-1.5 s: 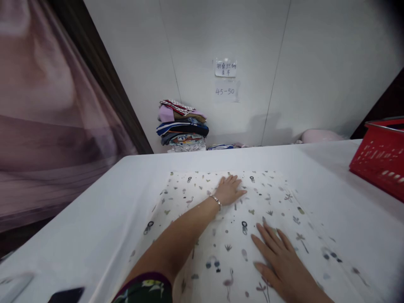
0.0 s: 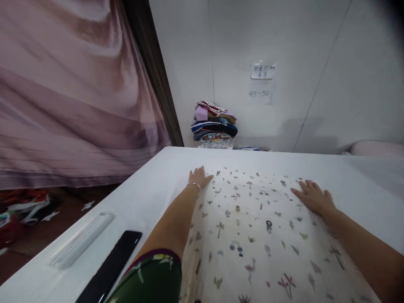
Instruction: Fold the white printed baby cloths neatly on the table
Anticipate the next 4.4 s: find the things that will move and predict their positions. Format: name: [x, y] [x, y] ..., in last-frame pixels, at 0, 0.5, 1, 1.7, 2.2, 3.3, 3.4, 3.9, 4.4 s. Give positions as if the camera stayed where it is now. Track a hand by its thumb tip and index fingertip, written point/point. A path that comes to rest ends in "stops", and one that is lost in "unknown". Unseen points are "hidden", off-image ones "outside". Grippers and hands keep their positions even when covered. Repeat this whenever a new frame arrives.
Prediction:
white printed baby cloth: [259, 227] [258, 226] [258, 227] [269, 247] [271, 245] [272, 248] [272, 248] [272, 248] [272, 252]
left hand: [213, 176]/[206, 169] [201, 176]/[197, 171] [186, 221]/[184, 207] outside outside outside/[160, 300] outside/[151, 298] outside/[139, 298] [145, 290]/[155, 271]
right hand: [292, 189]/[296, 182] [309, 202]/[302, 196] [337, 259]/[330, 234] outside outside outside outside outside outside

